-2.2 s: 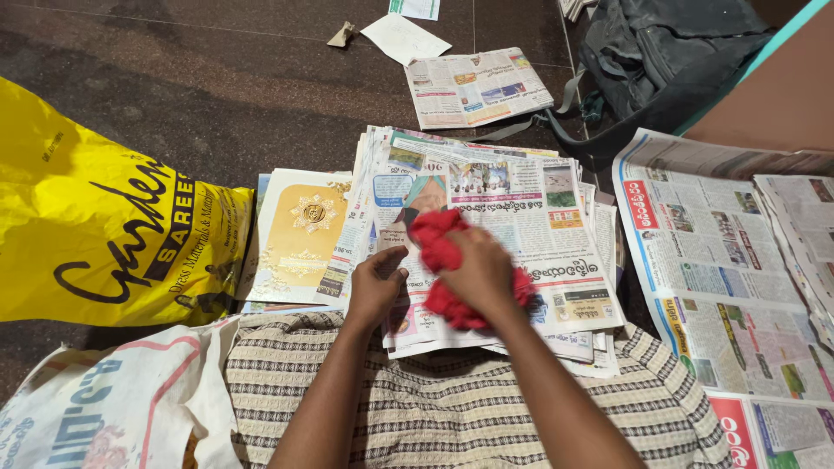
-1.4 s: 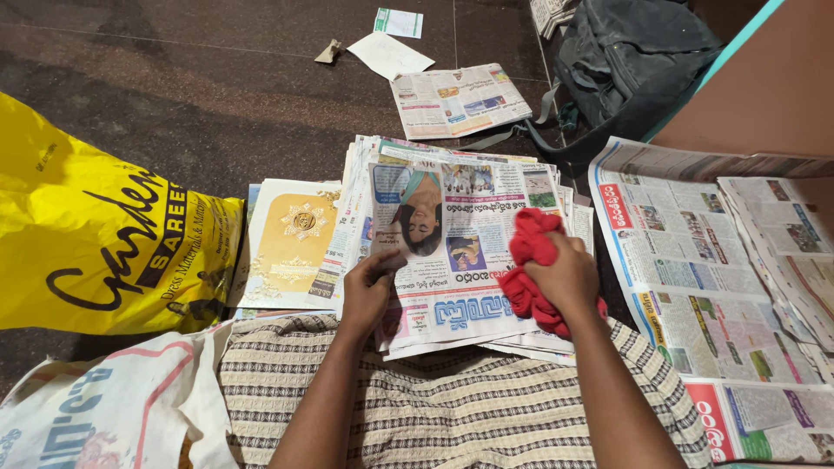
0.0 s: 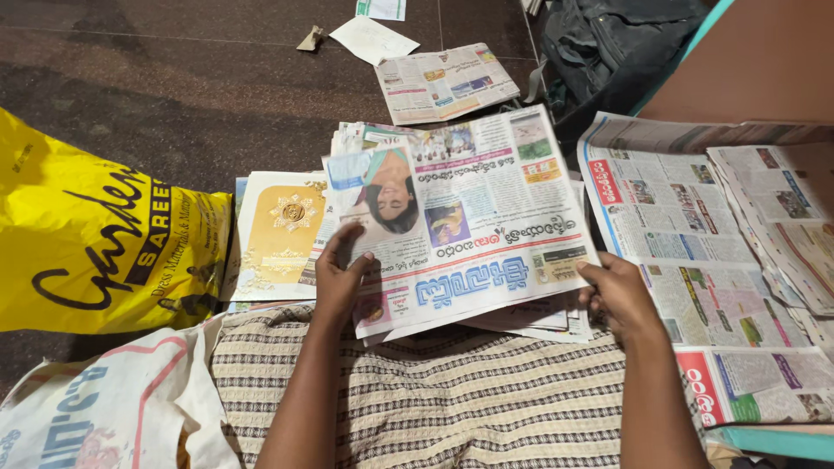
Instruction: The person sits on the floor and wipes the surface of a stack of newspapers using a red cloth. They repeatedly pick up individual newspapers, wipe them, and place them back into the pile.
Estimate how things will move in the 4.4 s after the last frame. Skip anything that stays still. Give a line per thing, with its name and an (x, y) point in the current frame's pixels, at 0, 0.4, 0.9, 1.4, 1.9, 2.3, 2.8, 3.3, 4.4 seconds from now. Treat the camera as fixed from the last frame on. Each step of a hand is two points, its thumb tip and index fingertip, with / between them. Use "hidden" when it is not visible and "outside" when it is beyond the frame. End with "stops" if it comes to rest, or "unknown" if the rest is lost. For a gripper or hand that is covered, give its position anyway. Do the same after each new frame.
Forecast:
red cloth: (514, 263) (529, 246) (529, 246) (529, 246) (529, 246) (529, 246) (501, 233) (500, 221) (498, 222)
newspaper with woman's portrait: (456, 221) (624, 175) outside outside outside (727, 193) stops
newspaper with blue masthead and green advert: (460, 231) (460, 231) (460, 231) (460, 231) (460, 231) (460, 231) (460, 235) (469, 226) (486, 225)
left hand: (369, 257)/(356, 227) (361, 251)/(324, 226) (364, 255)/(328, 227) (363, 257)/(329, 229) (363, 256)/(331, 228) (359, 253)/(347, 231) (357, 248)/(344, 234) (371, 264)/(363, 241) (414, 292)/(415, 249)
right hand: (581, 263)/(575, 261) (685, 274)/(686, 268) (786, 331)/(771, 311) (819, 300)/(810, 286) (813, 283)/(813, 280) (670, 231)/(682, 221) (445, 258)/(470, 216) (477, 240)/(493, 200) (475, 240)/(493, 201)

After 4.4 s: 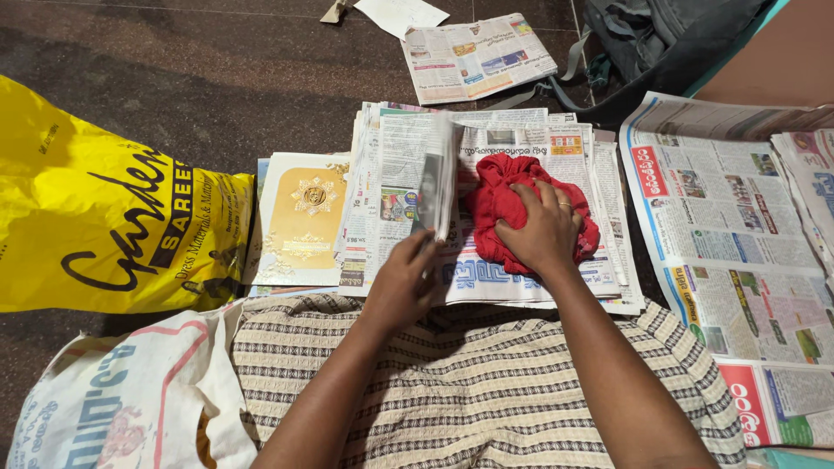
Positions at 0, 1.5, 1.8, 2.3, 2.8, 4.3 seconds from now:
red cloth: (521, 208) (509, 190) (425, 203) (525, 177) (422, 167) (518, 228)
newspaper with blue masthead and green advert: (508, 211) (488, 216) (486, 214) (473, 214) (495, 215) (484, 224)
left hand: (430, 280)/(433, 235) (399, 245)/(380, 220) (394, 248)/(377, 221) (389, 247)/(371, 219) (396, 249)/(387, 223) (385, 246)/(373, 222)
right hand: (496, 227)/(515, 186) (475, 206)/(502, 172) (408, 242)/(416, 195) (499, 197)/(526, 163) (421, 191)/(430, 152) (497, 246)/(521, 208)

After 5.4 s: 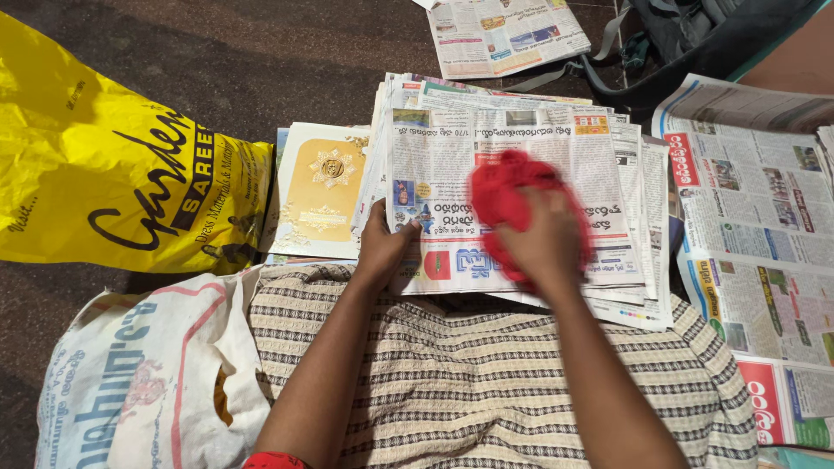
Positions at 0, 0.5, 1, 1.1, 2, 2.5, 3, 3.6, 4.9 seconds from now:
red cloth: (524, 211) (503, 197) (478, 200) (428, 200) (599, 158) (661, 231) (664, 234) (668, 219) (702, 205)
newspaper with blue masthead and green advert: (508, 199) (509, 199) (508, 200) (512, 196) (513, 199) (489, 192) (548, 94) (572, 239) (483, 176)
left hand: (414, 225)/(398, 201) (410, 241)/(395, 201) (419, 240)/(398, 198) (420, 240)/(402, 203) (418, 240)/(386, 190) (399, 234)/(368, 190) (452, 205)/(460, 183) (564, 300)/(536, 280) (434, 243)/(429, 227)
right hand: (499, 231)/(525, 190) (502, 219)/(518, 177) (470, 227)/(481, 181) (424, 227)/(423, 180) (596, 170)/(623, 138) (657, 241)/(696, 232) (661, 244)/(700, 233) (645, 248)/(687, 233) (681, 230)/(726, 216)

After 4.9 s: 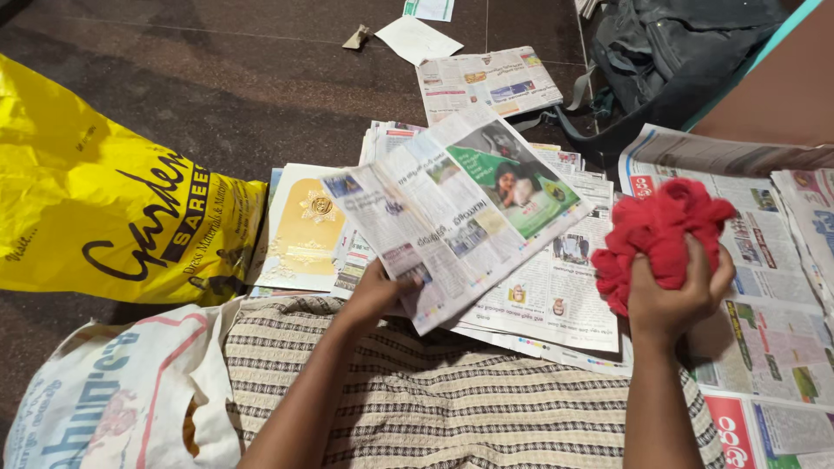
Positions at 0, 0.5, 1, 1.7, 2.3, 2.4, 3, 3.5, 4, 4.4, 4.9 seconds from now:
red cloth: (658, 238) (455, 257) (424, 264) (560, 225) (425, 279) (431, 283) (479, 252) (432, 210) (529, 196) (524, 196) (411, 222)
newspaper with blue masthead and green advert: (456, 212) (459, 225) (474, 226) (460, 231) (474, 232) (477, 230) (477, 236) (485, 234) (480, 243) (479, 242) (485, 231)
left hand: (411, 276)/(407, 261) (382, 266)/(368, 242) (388, 273)/(379, 241) (388, 272)/(367, 237) (390, 271)/(370, 237) (386, 273)/(366, 239) (391, 276)/(375, 241) (392, 277)/(370, 242) (387, 268)/(375, 234) (380, 247)/(369, 218) (380, 251)/(368, 228)
right hand: (642, 261)/(680, 248) (415, 285)/(416, 234) (387, 272)/(402, 223) (550, 222)/(571, 188) (389, 310)/(382, 261) (405, 312)/(405, 260) (438, 261)/(449, 217) (415, 217)/(420, 177) (513, 209)/(531, 172) (501, 214)/(527, 175) (389, 242)/(376, 204)

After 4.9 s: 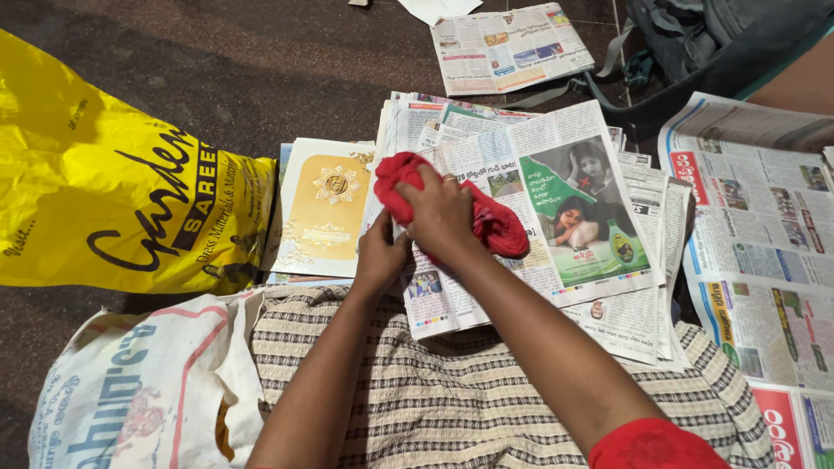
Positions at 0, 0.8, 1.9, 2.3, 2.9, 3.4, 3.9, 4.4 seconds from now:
red cloth: (443, 205) (547, 198) (640, 238) (613, 267) (644, 259) (670, 252) stops
newspaper with blue masthead and green advert: (519, 215) (519, 224) (484, 219) (491, 153) (515, 228) (546, 204) (556, 205) (586, 193)
left hand: (407, 233)/(394, 209) (400, 230)/(387, 209) (374, 220)/(361, 197) (358, 213)/(341, 193) (377, 214)/(373, 197) (404, 230)/(397, 214) (425, 238)/(401, 209) (413, 236)/(405, 217)
right hand: (417, 224)/(404, 184) (512, 204)/(514, 179) (620, 236)/(658, 201) (560, 229)/(589, 197) (634, 246)/(620, 235) (632, 260)/(624, 242) (634, 262)/(620, 247) (687, 260)/(682, 246)

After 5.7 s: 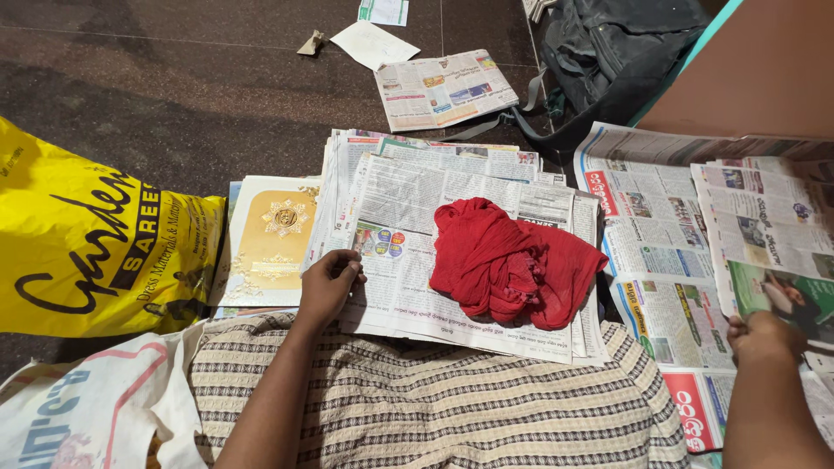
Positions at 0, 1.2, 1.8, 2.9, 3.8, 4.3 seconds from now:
red cloth: (508, 263) (495, 263) (480, 240) (485, 240) (460, 249) (441, 236)
newspaper with blue masthead and green advert: (775, 248) (699, 230) stops
left hand: (356, 264)/(358, 259) (358, 274)/(354, 252) (360, 282)/(357, 251) (355, 259)/(356, 246) (376, 279)/(352, 228) (377, 283)/(357, 236)
right hand: (771, 311)/(767, 309) (436, 282)/(457, 225) (448, 258)/(459, 205) (456, 255)/(470, 208) (413, 245)/(442, 195) (433, 238)/(455, 197)

